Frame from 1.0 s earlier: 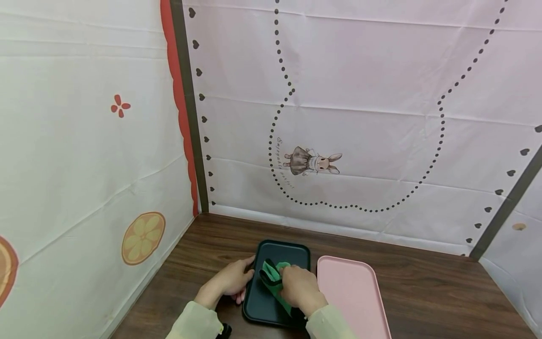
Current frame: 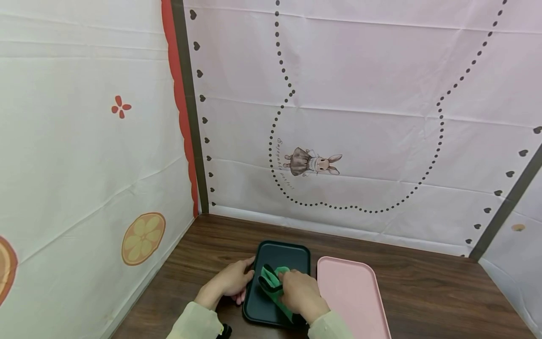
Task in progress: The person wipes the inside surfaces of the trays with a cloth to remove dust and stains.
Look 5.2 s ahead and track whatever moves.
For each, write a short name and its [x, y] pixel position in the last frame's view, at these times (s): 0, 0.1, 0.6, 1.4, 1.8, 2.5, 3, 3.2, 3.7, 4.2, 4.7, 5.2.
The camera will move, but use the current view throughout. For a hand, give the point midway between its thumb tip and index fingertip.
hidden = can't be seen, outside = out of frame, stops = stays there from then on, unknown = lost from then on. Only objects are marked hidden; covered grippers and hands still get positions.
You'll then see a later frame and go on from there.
right hand: [267, 286] [267, 286] [266, 288] [263, 290] [263, 289] [260, 287] [257, 285] [256, 285] [256, 283] stops

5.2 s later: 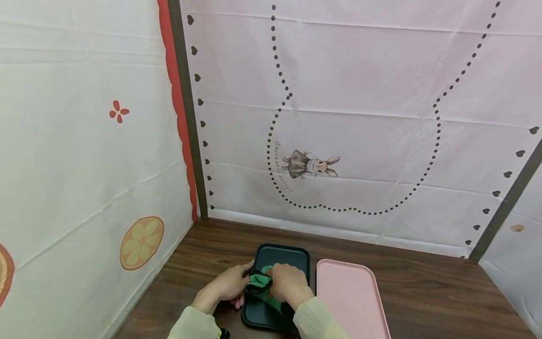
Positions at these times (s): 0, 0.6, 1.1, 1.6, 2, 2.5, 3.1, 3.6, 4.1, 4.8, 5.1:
green cloth with black trim: [267, 287] [268, 284] [268, 284] [269, 282] [269, 281] [270, 278] stops
right hand: [256, 283] [257, 280] [257, 278] [258, 276] [257, 275] [259, 271] stops

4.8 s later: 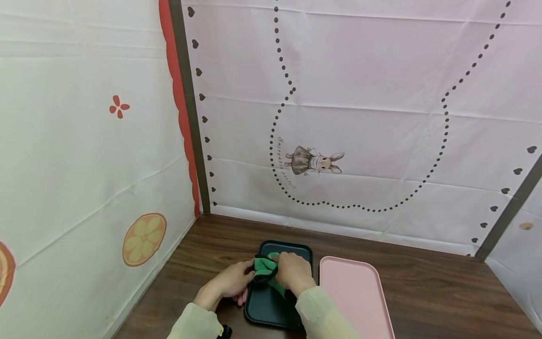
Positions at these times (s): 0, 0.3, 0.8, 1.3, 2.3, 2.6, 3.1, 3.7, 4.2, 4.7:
green cloth with black trim: [273, 274] [273, 273] [273, 272] [273, 271] [274, 268] [274, 266] stops

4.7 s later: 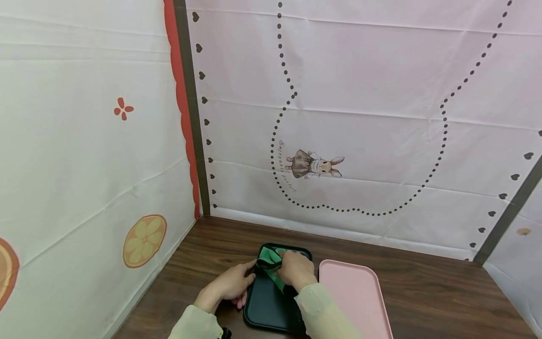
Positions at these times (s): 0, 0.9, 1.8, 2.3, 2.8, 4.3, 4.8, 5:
green cloth with black trim: [275, 266] [276, 265] [275, 266] [276, 266] [280, 265] [293, 268] stops
right hand: [265, 262] [265, 262] [265, 262] [266, 263] [269, 262] [283, 265] stops

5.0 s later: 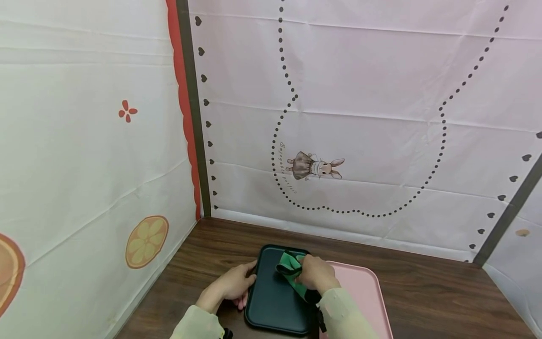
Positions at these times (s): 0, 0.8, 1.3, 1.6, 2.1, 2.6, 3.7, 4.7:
green cloth with black trim: [295, 272] [294, 277] [294, 280] [294, 282] [293, 287] [293, 290] [289, 298] [289, 297]
right hand: [285, 270] [285, 276] [285, 282] [285, 282] [283, 285] [282, 288] [278, 295] [277, 292]

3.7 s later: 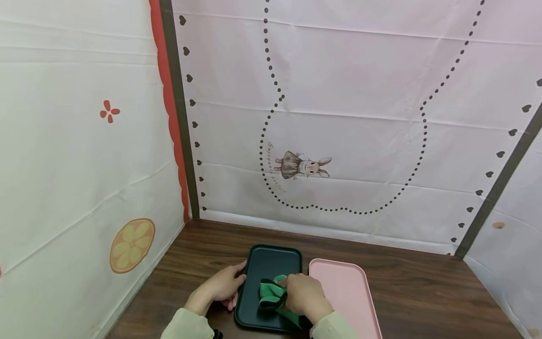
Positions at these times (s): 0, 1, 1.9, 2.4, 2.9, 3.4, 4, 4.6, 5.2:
green cloth with black trim: [279, 298] [279, 296] [281, 290] [287, 286] [294, 284] [305, 283] [319, 284] [335, 286] [343, 292]
left hand: [240, 267] [238, 266] [237, 263] [241, 265] [250, 268] [264, 271] [283, 275] [302, 284] [302, 288]
right hand: [268, 295] [267, 292] [270, 286] [275, 281] [281, 278] [291, 278] [304, 278] [318, 278] [327, 284]

